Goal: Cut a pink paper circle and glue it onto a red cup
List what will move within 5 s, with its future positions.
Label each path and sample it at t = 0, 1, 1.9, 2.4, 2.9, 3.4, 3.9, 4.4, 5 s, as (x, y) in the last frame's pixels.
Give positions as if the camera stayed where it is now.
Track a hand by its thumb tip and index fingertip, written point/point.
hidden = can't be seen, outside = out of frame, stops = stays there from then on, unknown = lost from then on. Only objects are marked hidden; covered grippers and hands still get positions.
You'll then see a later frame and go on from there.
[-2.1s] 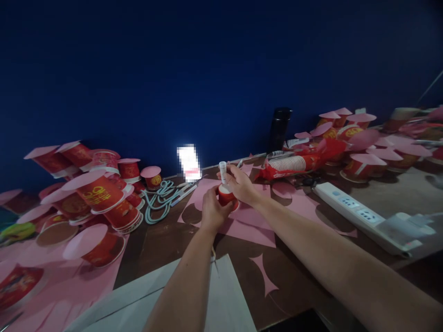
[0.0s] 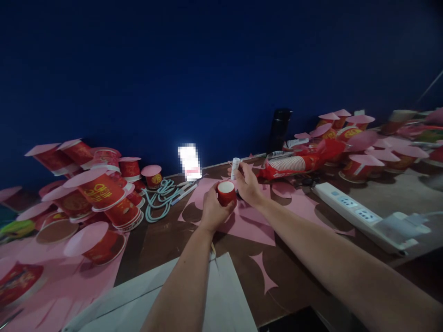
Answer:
red paper cup: (226, 193) (225, 193) (222, 194) (224, 194) (224, 195) (233, 199) stops
white glue stick: (235, 169) (228, 172) (222, 178) (226, 177) (224, 176) (242, 166) (240, 178) (240, 181) (240, 182)
left hand: (233, 201)/(222, 183) (232, 199)/(222, 186) (231, 201)/(221, 187) (231, 200)/(221, 188) (232, 201)/(221, 188) (216, 195)/(211, 180) (196, 197)/(195, 195) (214, 199)/(197, 192) (212, 200)/(200, 192)
right hand: (234, 168)/(232, 164) (228, 175)/(227, 167) (223, 181)/(222, 175) (226, 179)/(224, 171) (225, 180)/(223, 172) (242, 165)/(243, 162) (239, 180)/(240, 175) (238, 183)/(239, 177) (238, 184)/(239, 177)

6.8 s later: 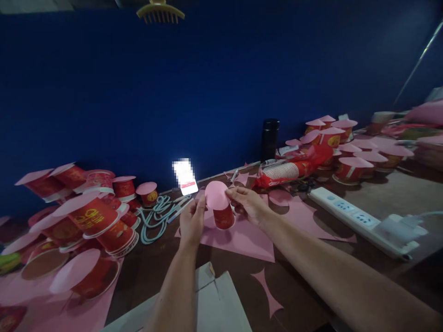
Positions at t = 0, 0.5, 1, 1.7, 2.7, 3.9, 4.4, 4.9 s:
pink paper circle: (217, 195) (219, 202) (221, 204) stops
left hand: (203, 197)/(206, 208) (209, 201)/(209, 211) (210, 203)/(210, 210) (212, 199)/(210, 210) (211, 202)/(211, 211) (209, 204)/(215, 197) (209, 205)/(215, 198) (217, 205)/(217, 198)
right hand: (227, 191)/(230, 196) (229, 196)/(233, 203) (229, 198)/(233, 204) (228, 195)/(234, 204) (226, 197)/(231, 205) (227, 200)/(217, 195) (227, 200)/(217, 195) (222, 206)/(217, 195)

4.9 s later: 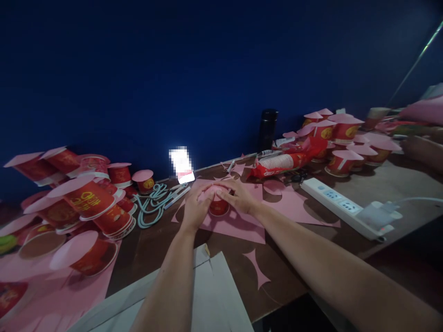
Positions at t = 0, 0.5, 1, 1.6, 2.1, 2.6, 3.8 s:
red paper cup: (219, 206) (219, 206) (219, 206) (219, 206) (219, 206) hidden (199, 194)
pink paper circle: (217, 192) (217, 193) (216, 193) (216, 194) (216, 192) hidden (195, 182)
right hand: (218, 193)/(213, 182) (218, 194)/(213, 182) (220, 194)/(214, 183) (219, 194)/(214, 183) (222, 191)/(219, 177) (239, 174)/(234, 179) (219, 197)/(222, 189)

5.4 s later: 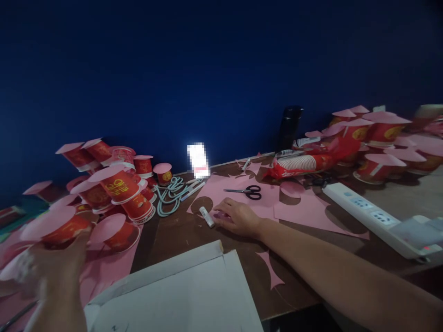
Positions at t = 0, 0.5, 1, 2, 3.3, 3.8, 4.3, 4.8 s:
white glue stick: (207, 217) (207, 217) (207, 217) (220, 193) stops
stack of cups in red plastic sleeve: (305, 163) (305, 163) (305, 163) (305, 163) (293, 172) (289, 172) stops
right hand: (217, 220)/(214, 210) (217, 220)/(214, 212) (219, 217)/(216, 210) (234, 195)/(228, 191) (274, 181)/(275, 164) (272, 183)/(271, 170) (267, 184)/(273, 173) (267, 182)/(269, 174)

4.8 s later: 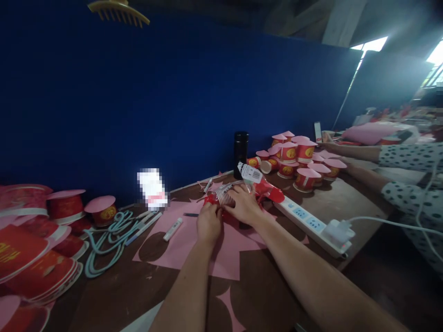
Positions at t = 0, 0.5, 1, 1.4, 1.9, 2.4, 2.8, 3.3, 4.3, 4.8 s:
stack of cups in red plastic sleeve: (241, 195) (240, 194) (240, 195) (242, 197) (243, 193) (239, 195) (238, 197) (239, 195) (255, 187) (252, 187)
orange-red paper cup: hidden hidden hidden hidden (231, 199) (226, 203) (224, 205) (222, 207) (218, 200) (182, 191)
left hand: (219, 209)/(222, 211) (219, 207)/(221, 210) (224, 211)/(225, 209) (224, 215)/(225, 211) (214, 210)/(216, 208) (220, 207)/(221, 208) (216, 207)/(215, 212) (227, 212)/(228, 211) (207, 207)/(209, 212) (178, 207)/(182, 210)
right hand: (224, 205)/(226, 196) (227, 203)/(227, 194) (225, 200)/(222, 193) (225, 202)/(227, 197) (237, 191)/(233, 188) (231, 196)/(228, 194) (221, 208)/(216, 199) (227, 215)/(214, 197) (237, 203)/(229, 188) (219, 206)/(212, 199)

